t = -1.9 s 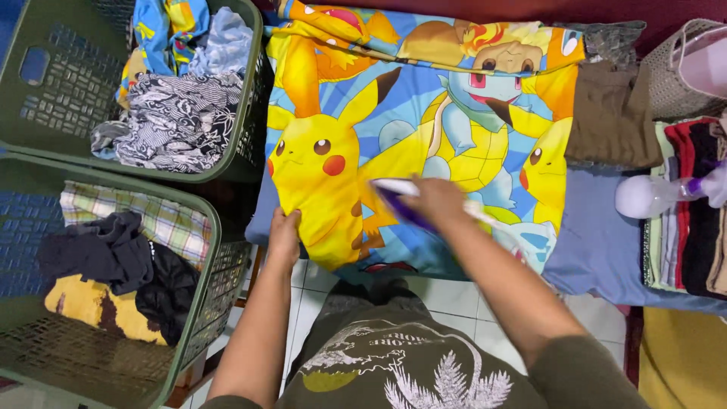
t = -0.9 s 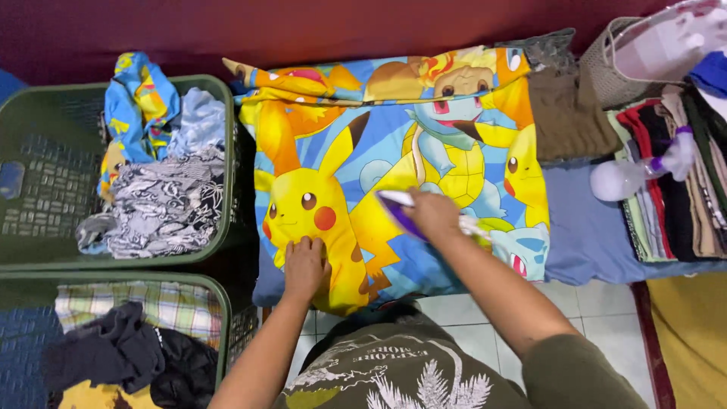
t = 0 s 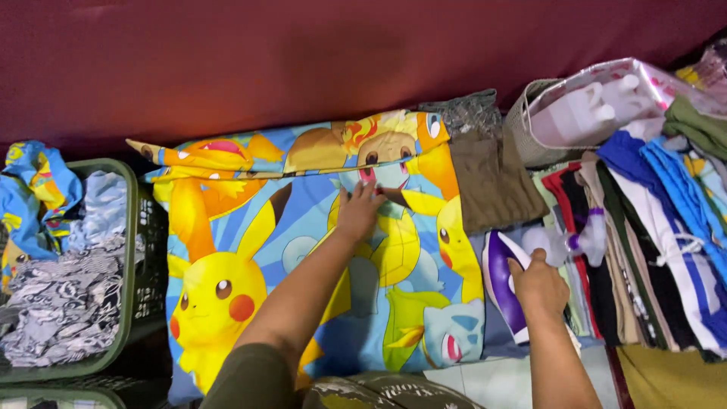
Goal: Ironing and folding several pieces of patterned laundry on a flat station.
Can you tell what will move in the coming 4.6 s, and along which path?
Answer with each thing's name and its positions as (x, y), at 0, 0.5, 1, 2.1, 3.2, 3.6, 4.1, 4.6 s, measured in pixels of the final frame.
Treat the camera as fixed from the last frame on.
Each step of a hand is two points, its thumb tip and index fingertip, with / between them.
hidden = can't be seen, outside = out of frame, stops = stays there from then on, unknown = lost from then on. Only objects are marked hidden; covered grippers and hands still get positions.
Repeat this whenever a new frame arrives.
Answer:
purple and white iron: (511, 284) (510, 280) (529, 300) stops
Pokémon print sheet: (324, 250) (326, 248) (327, 270) (322, 310) (338, 337) (330, 323) (318, 156) (335, 179)
left hand: (372, 214)/(381, 198) (373, 167)/(374, 155) (366, 251)/(367, 237) (150, 294)/(154, 273) (230, 335)/(230, 323) (145, 355)/(162, 326) outside (100, 206)/(74, 187)
right hand: (510, 262)/(537, 259) (506, 257)/(529, 251) (381, 278)/(382, 236) (469, 252)/(454, 225) (410, 316)/(405, 306) (451, 273)/(432, 268) (464, 68)/(461, 31) (521, 113)/(523, 84)

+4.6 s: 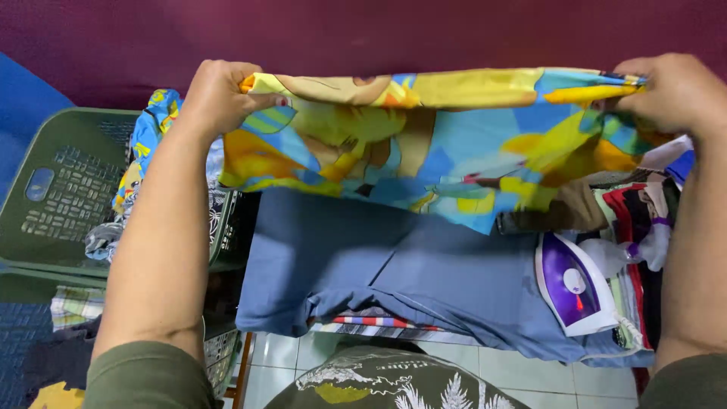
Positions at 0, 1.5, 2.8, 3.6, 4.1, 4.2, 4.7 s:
Pokémon print sheet: (432, 142) (412, 201) (404, 229) (400, 88) (380, 155) (385, 154) (391, 186)
left hand: (278, 105)/(265, 87) (324, 343)/(337, 329) (249, 285)/(251, 279) (119, 57)/(141, 47) (178, 104)/(189, 102) (170, 109)/(184, 106) (229, 219)/(230, 214)
right hand: (609, 109)/(614, 86) (453, 363)/(443, 353) (539, 323)/(538, 318) (703, 5)/outside (581, 103)/(573, 107) (590, 101)/(583, 99) (566, 237)/(575, 224)

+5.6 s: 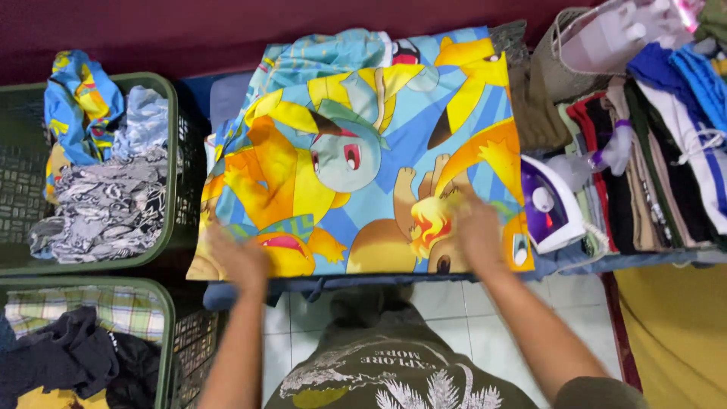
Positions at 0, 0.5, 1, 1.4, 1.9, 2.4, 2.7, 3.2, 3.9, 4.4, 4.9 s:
Pokémon print sheet: (369, 165) (349, 166) (352, 161) (362, 163) (341, 126) (355, 154) (351, 151) (353, 150) (355, 163) (357, 175) (357, 175)
left hand: (261, 243)/(242, 237) (295, 202)/(266, 183) (270, 151)/(266, 145) (275, 128)/(244, 116) (235, 60)/(227, 47) (255, 100)/(249, 97) (274, 111)/(272, 98) (309, 179)/(316, 155) (310, 212)/(303, 181) (314, 282)/(329, 259) (299, 288)/(303, 255)
right hand: (460, 220)/(462, 203) (405, 196)/(405, 166) (392, 108)/(383, 87) (365, 110)/(382, 88) (358, 54)/(359, 35) (461, 88)/(479, 86) (471, 81)/(480, 78) (346, 186)/(338, 164) (421, 209)/(430, 183) (482, 279)/(467, 249) (504, 270)/(490, 250)

